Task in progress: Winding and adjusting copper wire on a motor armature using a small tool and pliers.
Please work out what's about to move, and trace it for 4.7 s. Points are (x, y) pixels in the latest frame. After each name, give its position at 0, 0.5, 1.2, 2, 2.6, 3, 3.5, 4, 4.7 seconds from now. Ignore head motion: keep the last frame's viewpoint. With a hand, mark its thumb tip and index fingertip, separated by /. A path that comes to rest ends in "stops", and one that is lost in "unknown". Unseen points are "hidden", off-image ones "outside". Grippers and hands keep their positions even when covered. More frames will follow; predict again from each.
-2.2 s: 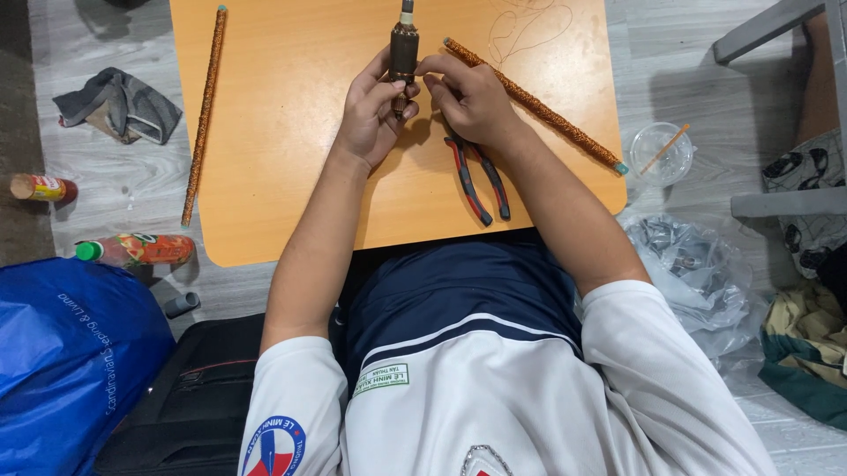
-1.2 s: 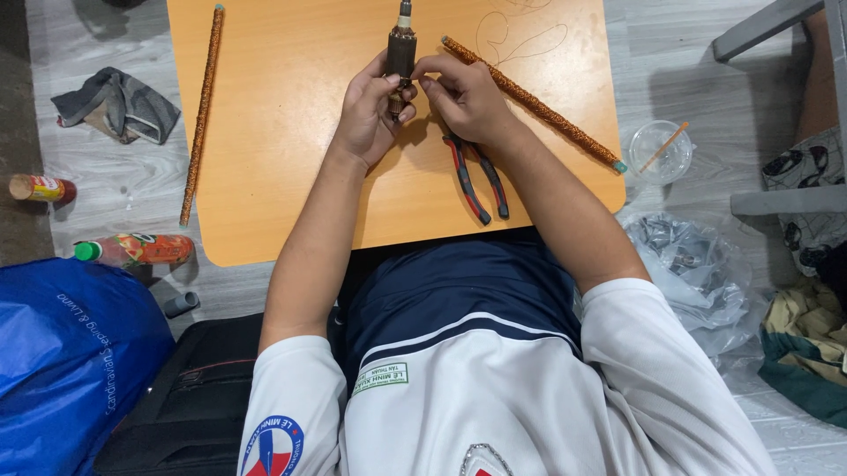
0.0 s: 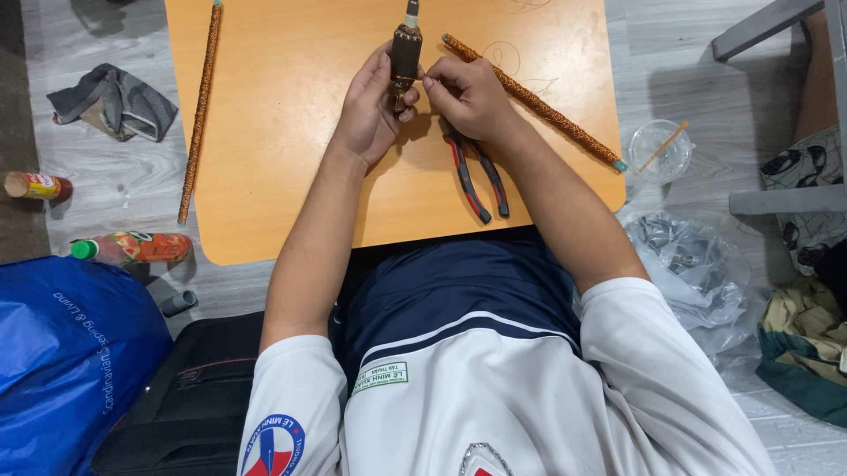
thin copper wire strand: (510, 63) (508, 64) (507, 63) (506, 58) (504, 56) (502, 55) (501, 55) (496, 51) (492, 50)
left hand: (388, 58)/(406, 42) (398, 59)/(414, 55) (390, 59)/(405, 49) (396, 64)/(412, 48) (398, 64)/(404, 57) (393, 61)/(411, 67) (387, 59)/(402, 51) (400, 64)/(412, 55) (398, 60)/(406, 52)

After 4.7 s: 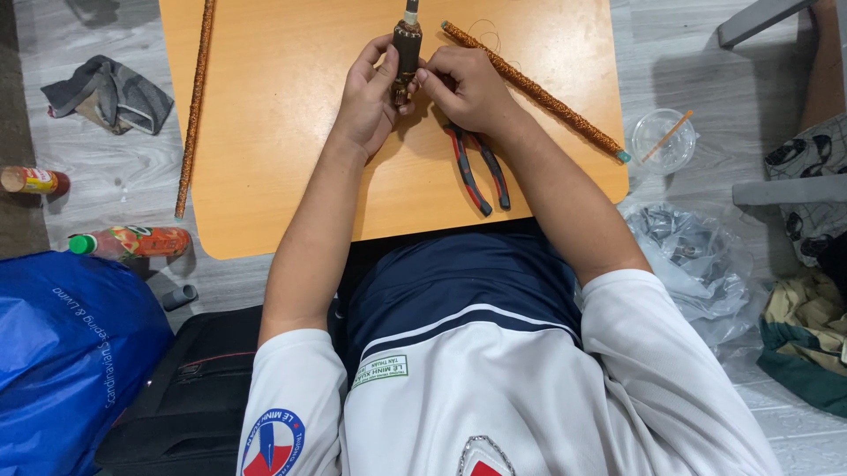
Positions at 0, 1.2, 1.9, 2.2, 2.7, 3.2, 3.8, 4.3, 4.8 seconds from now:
left hand: (395, 48)/(404, 40) (385, 45)/(406, 51) (390, 46)/(394, 40) (386, 44)/(406, 50) (395, 48)/(398, 43) (385, 42)/(407, 43) (388, 46)/(399, 23) (410, 62)/(416, 36) (408, 58)/(413, 40)
right hand: (419, 74)/(419, 87) (418, 73)/(422, 80) (420, 64)/(419, 69) (418, 66)/(420, 74) (416, 70)/(418, 80) (418, 69)/(420, 82) (412, 74)/(405, 85) (415, 70)/(416, 86) (409, 75)/(417, 95)

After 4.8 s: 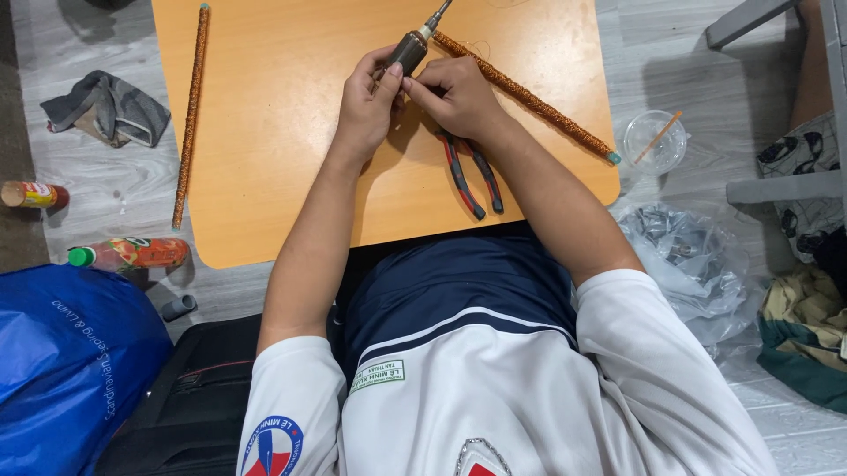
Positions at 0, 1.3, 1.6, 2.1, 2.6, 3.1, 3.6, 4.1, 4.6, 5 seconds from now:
motor armature: (408, 56) (400, 59) (401, 59) (398, 55) (396, 54) (383, 48) (388, 50) (396, 50) stops
left hand: (400, 66)/(404, 48) (379, 64)/(391, 61) (384, 59)/(390, 65) (386, 64)/(390, 66) (387, 63)/(387, 68) (374, 57)/(383, 52) (371, 54)/(379, 39) (387, 58)/(387, 42) (381, 63)/(389, 42) (380, 59)/(390, 43)
right hand: (401, 82)/(410, 102) (402, 83)/(396, 77) (402, 84)/(393, 77) (403, 83)/(396, 78) (406, 81)/(397, 76) (405, 79)/(401, 77) (407, 82)/(400, 76) (407, 77)/(400, 73) (407, 77)/(402, 65) (409, 74)/(398, 65)

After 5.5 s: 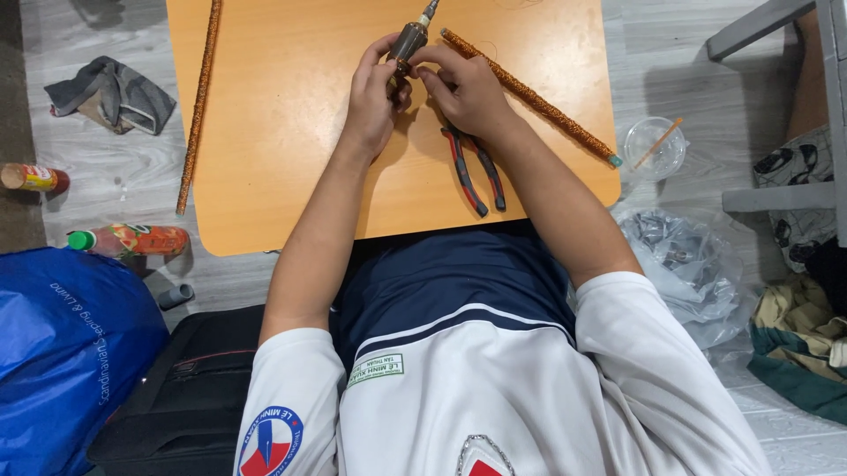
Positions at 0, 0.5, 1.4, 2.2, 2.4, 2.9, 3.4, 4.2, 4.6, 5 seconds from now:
motor armature: (409, 45) (407, 46) (406, 45) (397, 42) (398, 39) (402, 43) (394, 47) stops
thin copper wire strand: (486, 44) (486, 45) (485, 46) (401, 69) (400, 63) (408, 66) stops
left hand: (393, 64)/(405, 41) (392, 62)/(404, 42) (388, 49)/(407, 59) (384, 43)/(398, 48) (379, 41)/(398, 55) (381, 45)/(395, 51) (390, 47)/(400, 57) (371, 41)/(393, 37) (392, 50)/(396, 52) (383, 47)/(405, 54)

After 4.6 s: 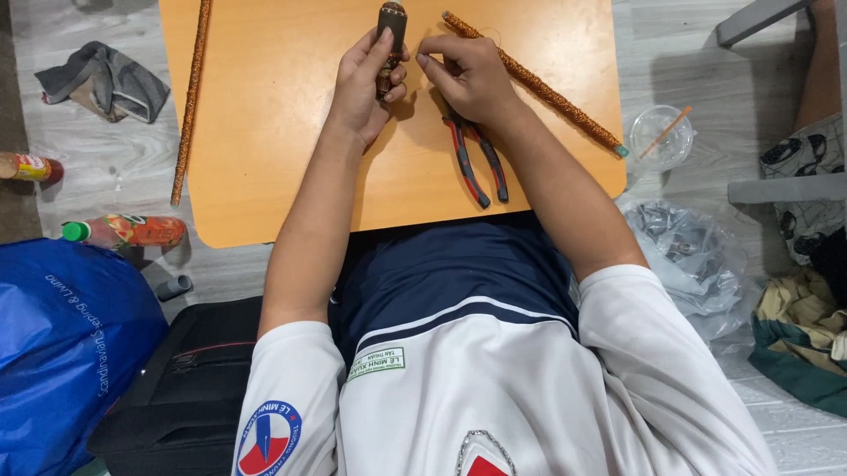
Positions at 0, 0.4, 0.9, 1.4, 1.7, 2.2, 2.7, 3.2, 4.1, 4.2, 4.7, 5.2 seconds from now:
left hand: (391, 35)/(396, 37) (382, 31)/(405, 38) (387, 31)/(410, 29) (385, 32)/(399, 27) (405, 52)/(402, 27) (403, 47)/(400, 18) (399, 46)/(402, 13) (407, 47)/(405, 12) (412, 47)/(411, 7) (405, 45)/(408, 9) (400, 37)/(408, 29) (388, 35)/(407, 28)

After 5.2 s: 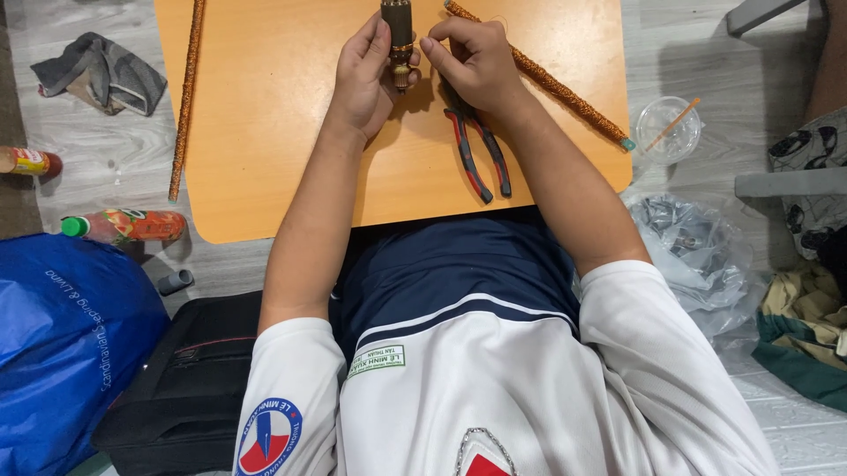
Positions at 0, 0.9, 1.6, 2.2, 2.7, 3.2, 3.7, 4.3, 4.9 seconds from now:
left hand: (388, 24)/(407, 16) (392, 23)/(409, 22) (382, 20)/(406, 28) (382, 16)/(400, 34) (389, 21)/(410, 14) (387, 21)/(395, 12) (392, 25)/(408, 21) (399, 33)/(410, 19) (402, 42)/(403, 17)
right hand: (422, 41)/(428, 50) (416, 48)/(424, 62) (414, 54)/(421, 64) (411, 56)/(414, 61) (414, 51)/(423, 60) (411, 53)/(426, 66) (414, 48)/(430, 64) (421, 40)/(431, 47) (418, 41)/(421, 51)

